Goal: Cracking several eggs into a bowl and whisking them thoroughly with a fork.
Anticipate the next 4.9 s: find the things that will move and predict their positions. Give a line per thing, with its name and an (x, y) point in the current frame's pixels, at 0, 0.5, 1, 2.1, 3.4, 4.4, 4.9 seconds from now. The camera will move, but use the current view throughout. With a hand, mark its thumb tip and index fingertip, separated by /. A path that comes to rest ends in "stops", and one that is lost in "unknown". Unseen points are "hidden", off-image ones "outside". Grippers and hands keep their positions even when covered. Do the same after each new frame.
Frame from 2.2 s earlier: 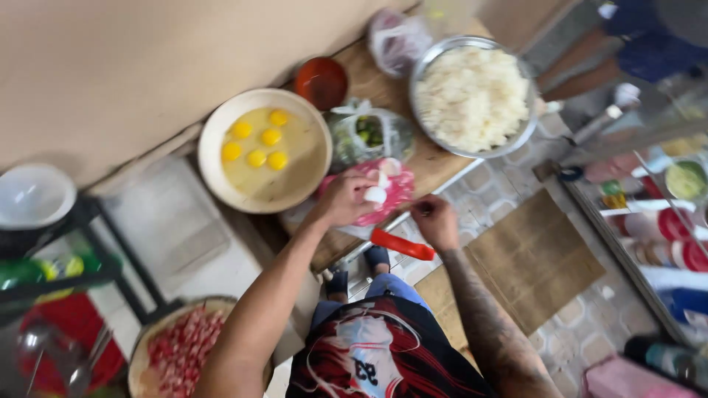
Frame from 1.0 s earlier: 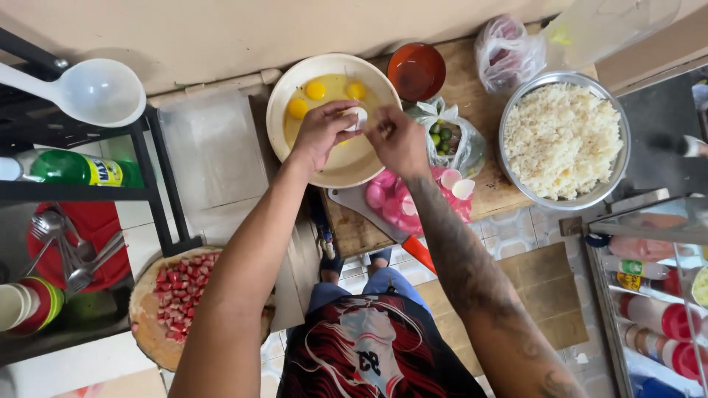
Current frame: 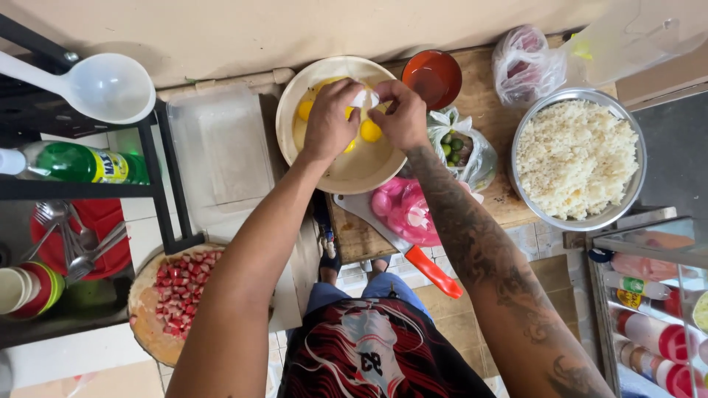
metal fork: (374, 99) (454, 200) (481, 194) (435, 222) (443, 195) (337, 100) (337, 98)
white egg: (365, 99) (439, 212) (443, 202) hidden hidden hidden hidden
white egg: hidden hidden hidden hidden (367, 162) (357, 115) (359, 115)
left hand: (356, 109)/(363, 86) (440, 224)/(443, 204) (424, 192)/(424, 189) (398, 222)/(392, 222) (372, 168)/(360, 147) (360, 124)/(354, 105) (364, 120)/(356, 108)
right hand: (373, 112)/(375, 94) (451, 223)/(459, 213) (471, 216)/(474, 204) (448, 228)/(449, 219) (453, 220)/(440, 199) (363, 119)/(359, 106) (359, 120)/(361, 106)

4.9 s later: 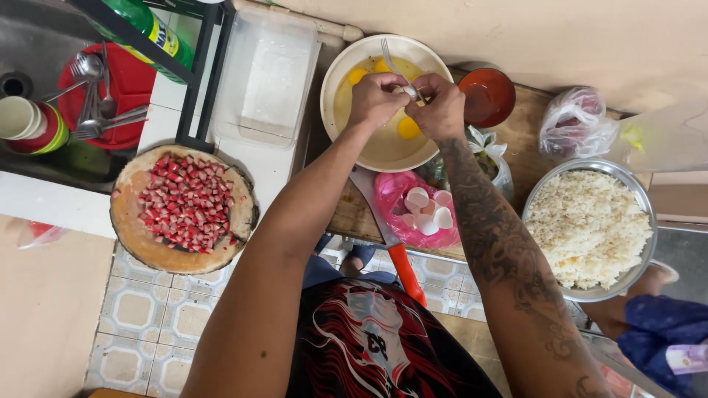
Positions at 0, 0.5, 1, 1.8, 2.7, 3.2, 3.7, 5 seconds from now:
metal fork: (395, 69) (402, 65) (431, 128) (423, 189) (428, 194) (431, 193) (422, 155) (400, 75)
white egg: (407, 93) (413, 87) (426, 154) hidden hidden hidden hidden hidden
white egg: hidden hidden hidden hidden (392, 190) (364, 173) (382, 132) (411, 98)
left hand: (410, 99)/(408, 85) (397, 96)/(415, 82) (427, 165)/(439, 132) (398, 190)/(395, 184) (398, 204)/(398, 177) (364, 178)/(363, 160) (379, 145)/(378, 115) (400, 103)/(413, 88)
right hand: (405, 98)/(412, 86) (423, 99)/(422, 81) (428, 163)/(437, 152) (425, 217)/(438, 207) (430, 215)/(440, 207) (435, 211)/(439, 206) (440, 183)/(435, 177) (423, 111)/(417, 92)

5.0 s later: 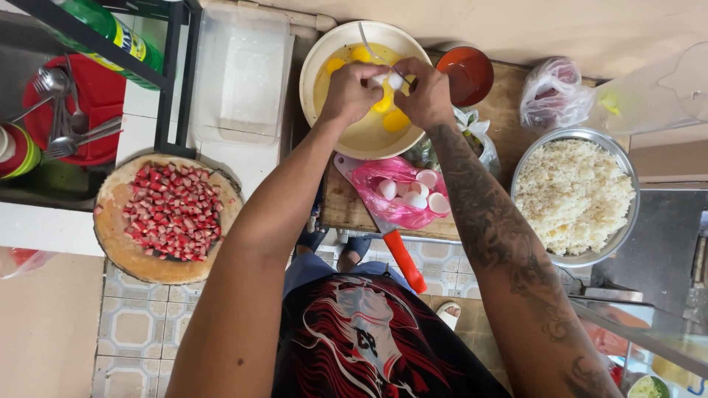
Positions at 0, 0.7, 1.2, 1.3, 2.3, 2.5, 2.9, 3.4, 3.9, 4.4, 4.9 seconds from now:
metal fork: (376, 57) (421, 144) (416, 180) (418, 181) (431, 182) (432, 182) (435, 182) (408, 128) (387, 110) (367, 60) (368, 54)
white egg: (389, 81) (406, 170) hidden hidden hidden hidden hidden hidden hidden hidden hidden
white egg: hidden hidden hidden hidden hidden hidden (405, 167) (366, 115) (360, 110) (377, 90) (380, 80)
left hand: (379, 87)/(390, 69) (395, 189)/(401, 170) (396, 175)/(391, 176) (402, 170)/(397, 169) (414, 176)/(405, 174) (406, 169)/(404, 172) (400, 184)/(408, 159) (368, 126)/(372, 93) (360, 118)/(362, 91) (383, 90)/(377, 83) (384, 83)/(381, 73)
right hand: (402, 92)/(395, 73) (413, 180)/(427, 166) (414, 205)/(424, 187) (415, 207)/(427, 189) (429, 203)/(439, 194) (429, 203)/(438, 195) (440, 202)/(440, 196) (429, 157)/(423, 146) (405, 142)/(395, 134) (371, 103)/(379, 80) (381, 95)/(380, 75)

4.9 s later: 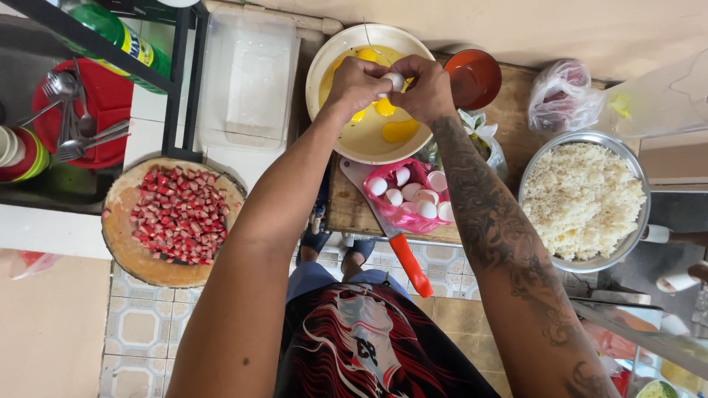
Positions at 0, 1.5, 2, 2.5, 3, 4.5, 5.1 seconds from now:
cream mixing bowl: (373, 94) (373, 94) (373, 94) (373, 94) (377, 92) (368, 97) (385, 170)
metal fork: (379, 55) (400, 28) (404, 90) (459, 197) (402, 217) (466, 200) (395, 184)
white egg: (392, 82) (409, 55) (417, 126) hidden hidden hidden hidden
left hand: (395, 86)/(393, 75) (392, 64)/(412, 40) (415, 134)/(416, 113) (331, 153)/(301, 138) (337, 134)/(326, 118) (323, 140)/(311, 119) (321, 184)/(324, 166)
right hand: (392, 97)/(391, 77) (420, 69)/(417, 36) (415, 138)/(425, 115) (447, 208)/(460, 201) (410, 231)/(412, 222) (473, 233)/(471, 221) (442, 177)/(434, 166)

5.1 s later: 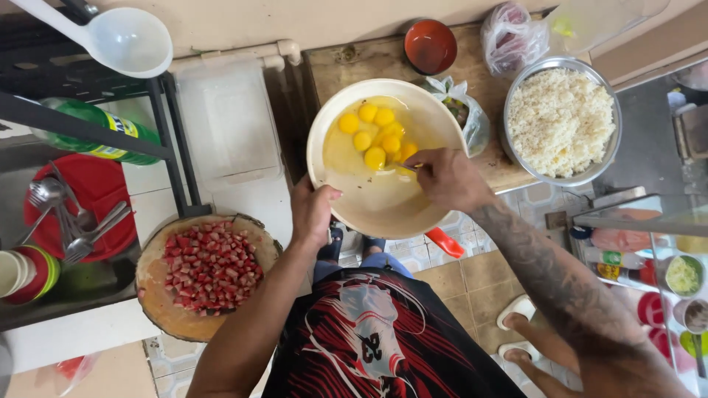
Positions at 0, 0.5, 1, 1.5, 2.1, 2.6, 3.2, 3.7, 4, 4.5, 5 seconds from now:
cream mixing bowl: (387, 158) (431, 209) (488, 260) (503, 306) (506, 346) (485, 374) (429, 365) (402, 361) (398, 362) (393, 367) (391, 374)
metal fork: (400, 167) (445, 190) (453, 247) (475, 272) (472, 318) (479, 319) (405, 345) (401, 340) (447, 345) (427, 367) (410, 338)
left hand: (340, 190)/(334, 174) (377, 228)/(374, 209) (420, 266)/(419, 241) (431, 298)/(429, 272) (433, 342)/(433, 308) (411, 358)/(415, 326) (371, 354)/(380, 318) (351, 354)/(364, 315) (347, 353)/(360, 315) (343, 357)/(355, 317) (343, 361)/(356, 321)
right hand: (440, 146)/(430, 139) (464, 207)/(453, 196) (471, 259)/(458, 251) (496, 282)/(483, 270) (493, 333)/(479, 319) (501, 343)/(488, 327) (414, 354)/(406, 337) (416, 360)/(408, 342) (455, 371)/(453, 357) (434, 388)/(428, 380) (424, 363)/(417, 351)

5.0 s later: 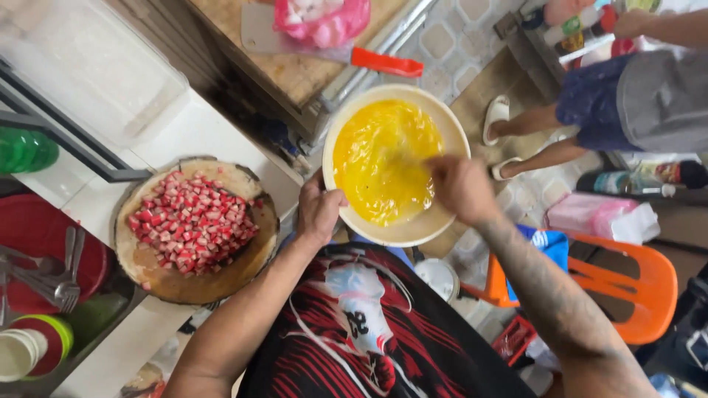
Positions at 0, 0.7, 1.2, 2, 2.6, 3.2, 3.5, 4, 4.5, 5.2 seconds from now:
cream mixing bowl: (396, 165) (410, 160) (452, 143) (483, 126) (546, 98) outside outside outside outside outside
metal fork: (412, 161) (443, 170) (483, 187) (478, 164) (559, 86) outside outside outside outside outside
left hand: (354, 201)/(348, 167) (365, 196)/(359, 160) (409, 176)/(401, 144) (439, 157)/(426, 126) (512, 120)/(501, 101) outside outside outside outside outside
right hand: (436, 172)/(424, 168) (463, 184)/(450, 177) (507, 195)/(493, 188) (507, 159)/(495, 154) (575, 102)/(566, 97) outside outside outside outside outside

